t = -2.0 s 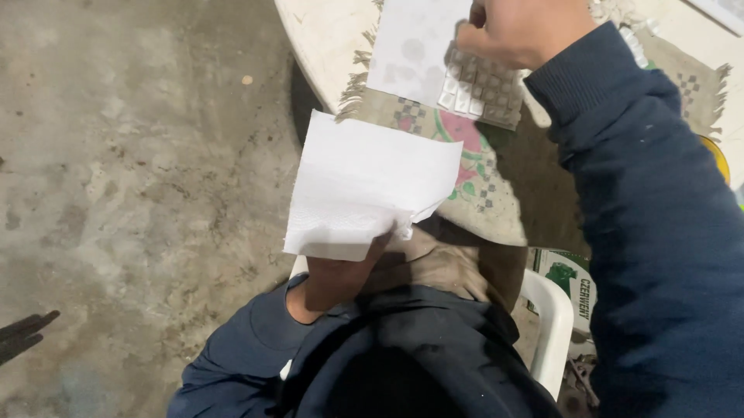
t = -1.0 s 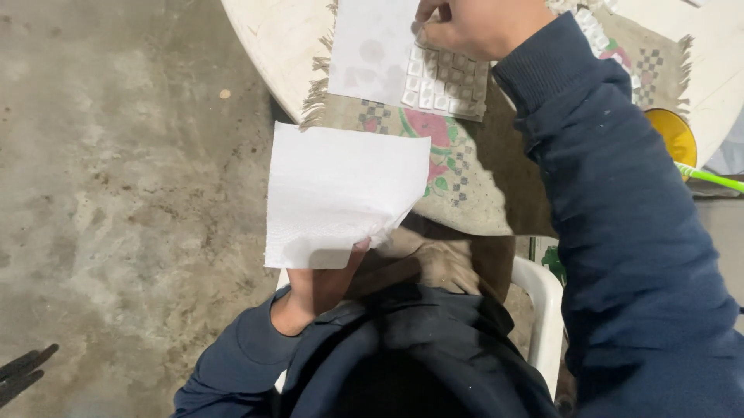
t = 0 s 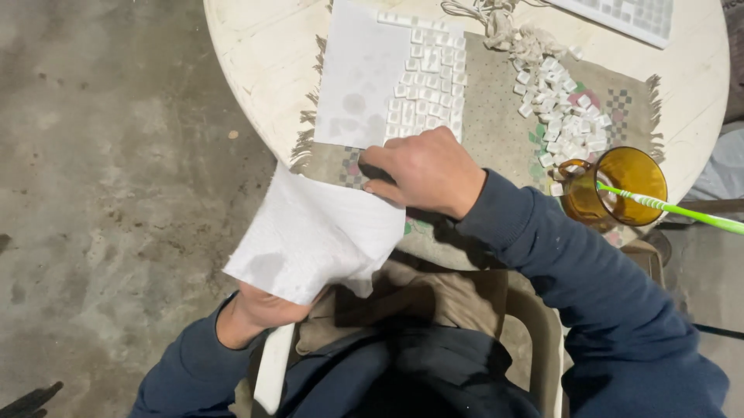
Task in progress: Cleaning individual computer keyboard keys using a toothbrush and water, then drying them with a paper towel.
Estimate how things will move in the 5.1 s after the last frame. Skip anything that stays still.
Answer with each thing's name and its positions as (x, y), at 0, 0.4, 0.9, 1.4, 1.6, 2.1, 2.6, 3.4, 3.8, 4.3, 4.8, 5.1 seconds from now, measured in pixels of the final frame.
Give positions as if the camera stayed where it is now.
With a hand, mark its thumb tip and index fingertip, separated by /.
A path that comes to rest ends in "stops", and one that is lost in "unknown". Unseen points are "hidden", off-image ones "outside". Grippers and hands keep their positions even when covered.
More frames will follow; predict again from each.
white paper towel: (316, 238) (312, 245) (305, 216) (215, 143) (254, 73) (275, 132) (258, 107) stops
green and white toothbrush: (680, 210) (680, 210) (680, 210) (680, 210) (680, 210) (680, 210) (680, 210) (680, 210) (680, 210) (680, 210) (650, 179) (644, 181)
white keycap: hidden hidden hidden hidden hidden hidden hidden hidden hidden (524, 193) (486, 197) (480, 192)
left hand: (329, 269)/(322, 234) (328, 269)/(313, 209) (316, 251)/(309, 229) (260, 169)/(198, 144) (277, 167)/(254, 143) (267, 164)/(280, 171) (405, 163)/(385, 127) (557, 96)/(549, 86) (555, 89)/(556, 77) (521, 204)/(509, 196) (483, 207)/(477, 193) (485, 204)/(491, 188)
right hand: (372, 188)/(370, 162) (377, 179)/(372, 167) (417, 236)/(394, 195) (426, 60)/(418, 57) (421, 47)/(413, 40) (481, 270)/(470, 246) (490, 290)/(481, 280) (503, 277)/(495, 266) (505, 276)/(499, 263) (741, 241)/outside (676, 194)/(668, 174) (673, 191)/(661, 175)

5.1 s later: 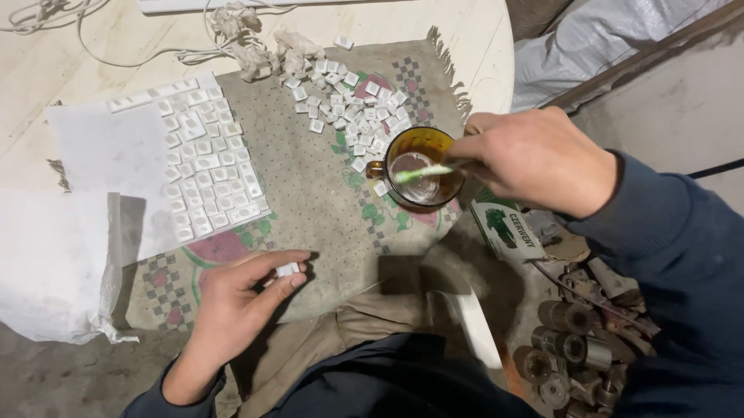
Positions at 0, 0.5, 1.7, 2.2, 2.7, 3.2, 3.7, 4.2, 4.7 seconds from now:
green and white toothbrush: (453, 167) (466, 171) (513, 178) (446, 259) (444, 262) (433, 271) (438, 284) (432, 287) (431, 298)
white keycap: (287, 269) (292, 272) (350, 262) (398, 240) (391, 253) (392, 264) (384, 289) (384, 282) (403, 286)
left hand: (298, 280)/(302, 255) (296, 284)/(302, 258) (343, 269)/(355, 252) (405, 247)/(410, 218) (397, 262)/(402, 239) (399, 275)/(405, 251) (383, 300)/(381, 281) (382, 297)/(384, 275) (394, 302)/(398, 278)
right hand: (479, 171)/(464, 156) (497, 177)/(468, 156) (540, 204)/(522, 176) (456, 275)/(453, 257) (455, 276)/(453, 264) (443, 281)/(442, 272) (453, 288)/(448, 290) (441, 295)/(440, 294) (441, 304)/(439, 301)

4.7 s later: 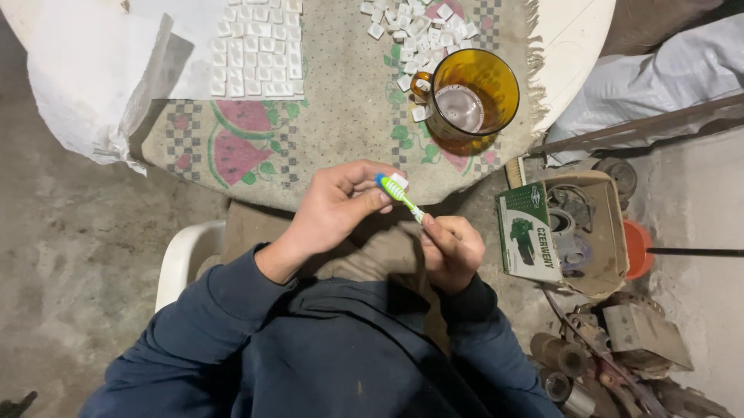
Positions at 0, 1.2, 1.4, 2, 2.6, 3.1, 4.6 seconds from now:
green and white toothbrush: (421, 217) (413, 211) (411, 213) (405, 213) (403, 213) (411, 215) (414, 215)
white keycap: (398, 182) (362, 176) (380, 189) (367, 177) (361, 168) (363, 182) (351, 188)
left hand: (384, 192)/(397, 175) (363, 189)/(370, 170) (372, 195)/(378, 180) (364, 185)/(374, 172) (356, 175)/(368, 165) (361, 187)/(364, 169) (353, 199)/(355, 187)
right hand: (428, 231)/(427, 218) (417, 225)/(421, 209) (416, 225)/(420, 210) (406, 225)/(413, 209) (406, 225)/(409, 212) (418, 228)/(416, 214) (425, 227)/(416, 217)

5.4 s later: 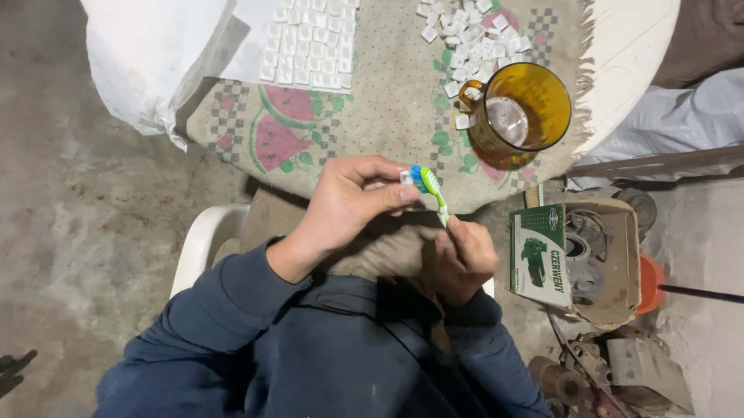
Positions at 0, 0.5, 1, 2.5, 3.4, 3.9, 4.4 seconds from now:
green and white toothbrush: (444, 218) (450, 216) (452, 216) (433, 226) (429, 223) stops
white keycap: (407, 178) (420, 171) (428, 180) (406, 175) (402, 185) (400, 168) (380, 160)
left hand: (410, 193)/(415, 179) (422, 185)/(426, 175) (428, 195)/(432, 182) (400, 179)/(403, 158) (399, 190)/(400, 171) (396, 178)/(403, 161) (396, 171)/(406, 151)
right hand: (445, 230)/(453, 218) (446, 227)/(455, 218) (450, 227)/(461, 219) (432, 247)/(441, 230) (426, 246)/(433, 222) (425, 242)/(435, 223) (427, 236)/(435, 217)

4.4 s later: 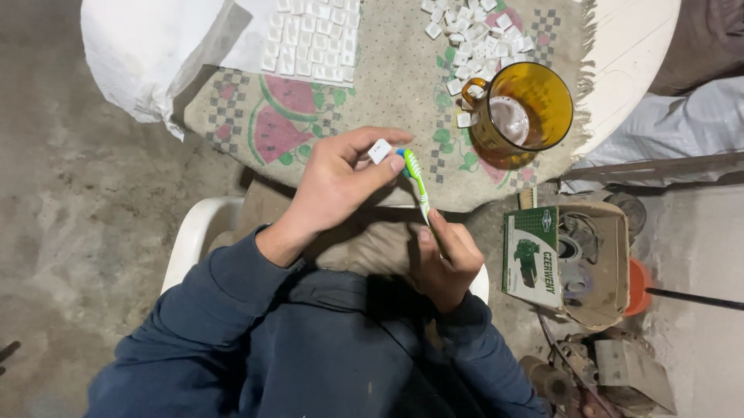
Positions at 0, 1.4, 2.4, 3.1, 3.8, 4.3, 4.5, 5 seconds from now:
green and white toothbrush: (425, 211) (420, 210) (446, 209) (447, 210) (419, 203) (444, 194) (520, 159) (558, 138)
white keycap: (379, 151) (388, 163) (384, 179) (384, 171) (366, 155) (360, 157) (310, 157) (110, 160)
left hand: (396, 162)/(406, 142) (386, 171)/(397, 151) (379, 182)/(392, 171) (377, 171)/(389, 162) (366, 168)/(391, 135) (356, 142)/(373, 127) (331, 151)/(341, 130) (116, 165)/(105, 147)
right hand: (425, 230)/(433, 210) (432, 226)/(438, 208) (460, 235)/(450, 211) (455, 221)/(456, 210) (425, 218)/(425, 204) (447, 210)/(454, 190) (518, 178)/(528, 160) unknown

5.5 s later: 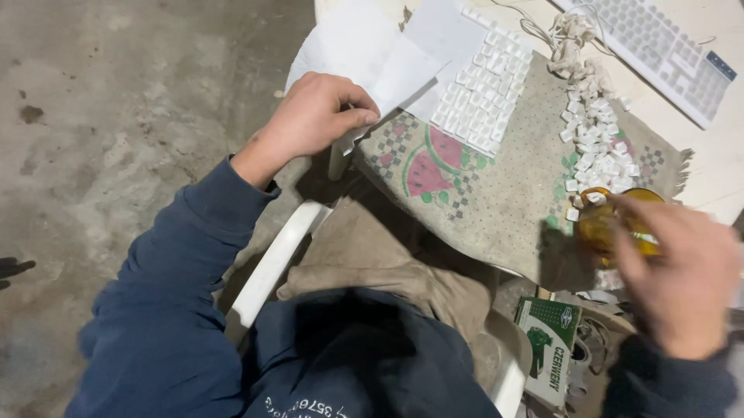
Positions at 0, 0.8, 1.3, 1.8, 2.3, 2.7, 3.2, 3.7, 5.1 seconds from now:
white paper towel: (363, 58) (352, 66) (339, 59) (336, 153) (389, 220) (410, 251) (433, 260) (431, 265) (434, 259)
white keycap: (331, 160) (348, 162) hidden hidden hidden hidden hidden hidden hidden
left hand: (371, 117)/(372, 114) (336, 156)/(347, 156) (344, 160)/(340, 128) (348, 206)/(352, 189) (396, 264)/(405, 248) (415, 292)/(434, 275) (429, 316)/(450, 294) (418, 316)/(432, 305) (419, 299)/(432, 263)
right hand: (625, 235)/(630, 219) (371, 117)/(372, 106) (354, 124)/(353, 100) (377, 208)/(384, 183) (442, 269)/(451, 256) (457, 304)/(475, 293) (470, 308)/(475, 299) (466, 322)/(483, 308) (468, 321)/(482, 311)

